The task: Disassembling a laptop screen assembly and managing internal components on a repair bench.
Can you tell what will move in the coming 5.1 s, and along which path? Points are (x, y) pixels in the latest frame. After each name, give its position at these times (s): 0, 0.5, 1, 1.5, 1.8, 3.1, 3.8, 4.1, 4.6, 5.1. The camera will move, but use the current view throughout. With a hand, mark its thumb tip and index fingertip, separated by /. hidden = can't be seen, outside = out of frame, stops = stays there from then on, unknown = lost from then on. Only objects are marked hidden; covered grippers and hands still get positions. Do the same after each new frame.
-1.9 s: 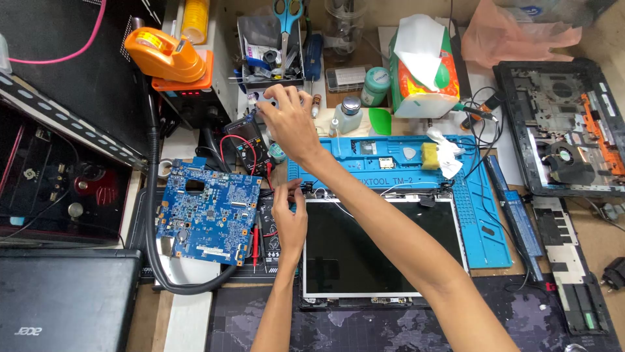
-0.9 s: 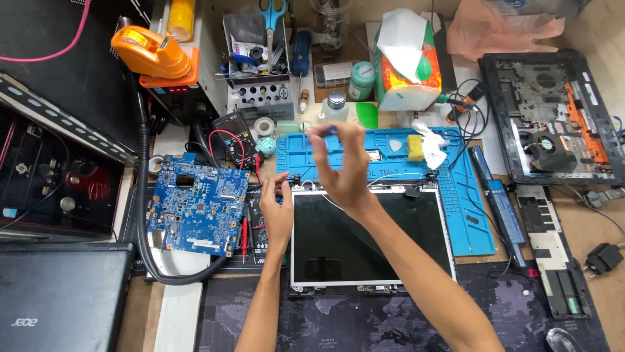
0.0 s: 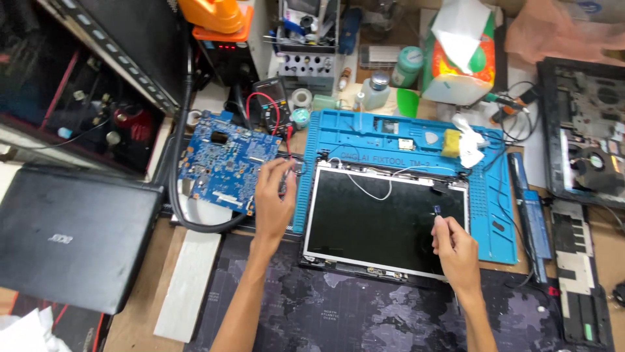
blue laptop motherboard: (228, 163) (227, 159) (249, 156) (164, 235) (117, 239) (105, 225) stops
laptop screen assembly: (385, 223) (385, 223) (385, 223) (385, 223) (385, 223) (384, 220) (365, 242) (353, 248) (347, 249) (347, 249)
dark precision screwdriver with blue cap: (443, 240) (437, 237) (373, 223) (244, 245) (203, 247) (477, 233) (458, 209) (440, 195) (438, 191) (472, 198)
left hand: (291, 174)/(295, 162) (275, 166)/(238, 131) (299, 178)/(256, 126) (222, 241)/(175, 203) (178, 233)/(133, 202) (329, 220)/(329, 207) (300, 255)/(307, 251) (288, 275)/(291, 270) (308, 284)/(301, 264) (394, 219)/(393, 208)
right hand: (438, 221)/(434, 241) (432, 216)/(425, 239) (367, 199)/(360, 217) (224, 225)/(220, 221) (180, 241)/(172, 227) (462, 217)/(466, 221) (440, 200)/(442, 211) (423, 188)/(428, 202) (432, 173)/(420, 192) (476, 180)/(470, 172)

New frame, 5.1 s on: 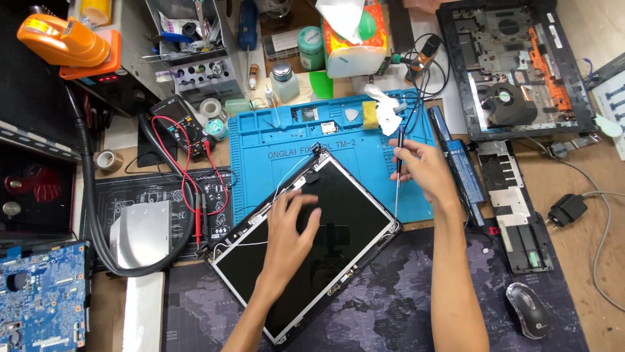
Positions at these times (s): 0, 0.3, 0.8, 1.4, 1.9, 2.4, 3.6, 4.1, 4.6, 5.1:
dark precision screwdriver with blue cap: (398, 168) (391, 183) (390, 135) (332, 133) (326, 136) stops
left hand: (318, 214)/(317, 202) (317, 160)/(309, 147) (317, 159)/(310, 151) (308, 160)/(303, 150) (306, 162)/(310, 156) (309, 162)/(306, 162) (307, 168)/(303, 171) (308, 161)/(310, 160) (310, 162)/(311, 162) (310, 164)/(308, 165)
right hand: (396, 150)/(392, 142) (383, 159)/(382, 154) (394, 130)/(432, 104) (328, 138)/(344, 116) (324, 138)/(338, 117) (326, 137)/(341, 115) (325, 138)/(338, 116) stops

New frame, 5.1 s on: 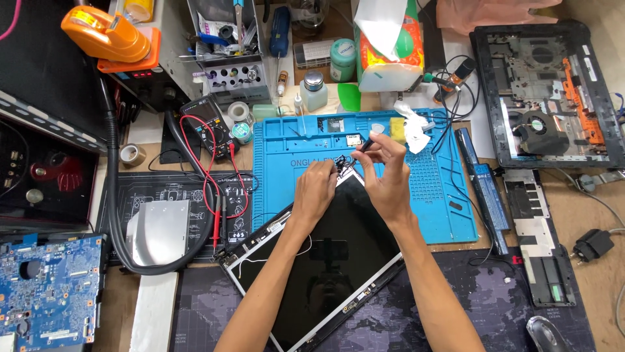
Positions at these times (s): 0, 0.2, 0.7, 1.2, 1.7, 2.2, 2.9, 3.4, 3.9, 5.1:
dark precision screwdriver with blue cap: (362, 150) (361, 150) (359, 150) (355, 145) (355, 146) (346, 140) (347, 147) (350, 141) (349, 144) (352, 138)
right hand: (356, 153)/(375, 132) (356, 152)/(373, 132) (352, 153)/(370, 133) (349, 147)/(364, 124) (349, 145)/(364, 129) (344, 136)/(348, 123) (346, 139)/(355, 130) (343, 140)/(354, 129) (352, 137)/(355, 130) (347, 140)/(357, 125)

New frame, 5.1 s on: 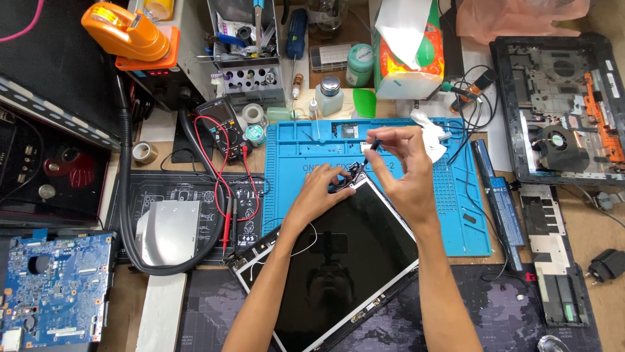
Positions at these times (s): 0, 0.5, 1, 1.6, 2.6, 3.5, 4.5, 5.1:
dark precision screwdriver with blue cap: (372, 150) (373, 150) (395, 146) (417, 175) (412, 184) (417, 194) (424, 309) (428, 303)
left hand: (353, 195)/(348, 178) (353, 195)/(350, 179) (351, 184)/(351, 179) (317, 180)/(311, 196) (356, 151)/(354, 152) (329, 215)/(311, 207) (323, 216)/(310, 211) (304, 221)/(291, 220)
right hand: (367, 152)/(378, 137) (374, 149)/(384, 131) (403, 141)/(426, 120) (419, 172)/(420, 153) (413, 184)/(414, 166) (414, 182)/(406, 183) (419, 291)/(397, 303) (423, 284)/(402, 295)

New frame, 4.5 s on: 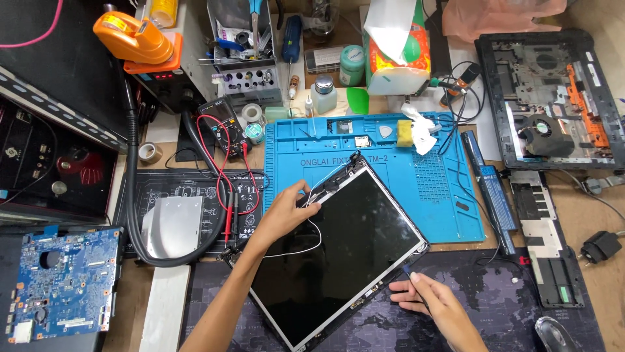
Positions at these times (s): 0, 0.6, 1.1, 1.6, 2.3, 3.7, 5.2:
laptop screen assembly: (327, 256) (336, 249) (359, 245) (369, 262) stops
dark precision screwdriver with blue cap: (419, 290) (422, 284) (419, 206) (393, 204) (371, 147) (349, 143) (349, 140)
left hand: (319, 205)/(307, 200) (301, 209)/(289, 209) (314, 267)/(305, 263) (330, 300)/(327, 309) (328, 237)/(327, 243) (343, 176)/(340, 169) (344, 174)/(344, 169)
right hand: (413, 273)/(393, 287) (416, 266)/(397, 279) (418, 195)/(412, 216) (387, 197)/(397, 217) (367, 143)/(388, 127) (342, 142)/(358, 132) (344, 140)/(354, 126)

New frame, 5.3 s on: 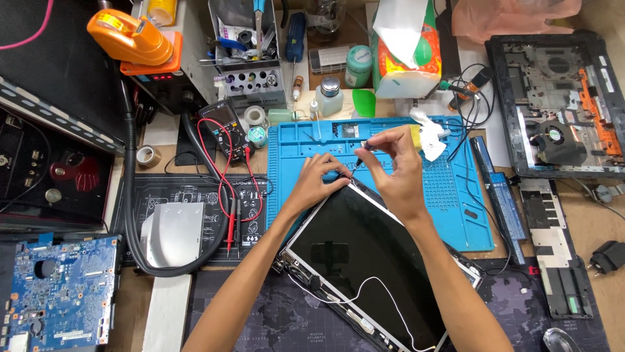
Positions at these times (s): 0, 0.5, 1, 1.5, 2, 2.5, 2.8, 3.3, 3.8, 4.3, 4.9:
dark precision screwdriver with blue cap: (360, 155) (362, 157) (364, 154) (366, 154) (364, 155) (403, 148) (400, 168) (398, 171) (397, 172) (401, 184) (397, 199)
left hand: (350, 181)/(350, 177) (351, 182)/(351, 177) (350, 181)/(350, 177) (351, 181)/(351, 177) (352, 181)/(351, 177) (351, 180)/(349, 174) (349, 170)/(350, 166) (352, 150)/(355, 148) (333, 177)/(339, 168) (335, 306)/(337, 303) (316, 308)/(304, 289)
right hand: (361, 151)/(372, 141) (362, 152)/(374, 141) (363, 154)/(375, 139) (363, 155)/(375, 138) (364, 157)/(376, 140) (403, 145)/(418, 122) (395, 172)/(389, 158) (395, 174)/(386, 160) (392, 176)/(386, 161) (387, 188)/(394, 187) (382, 203)/(388, 206)

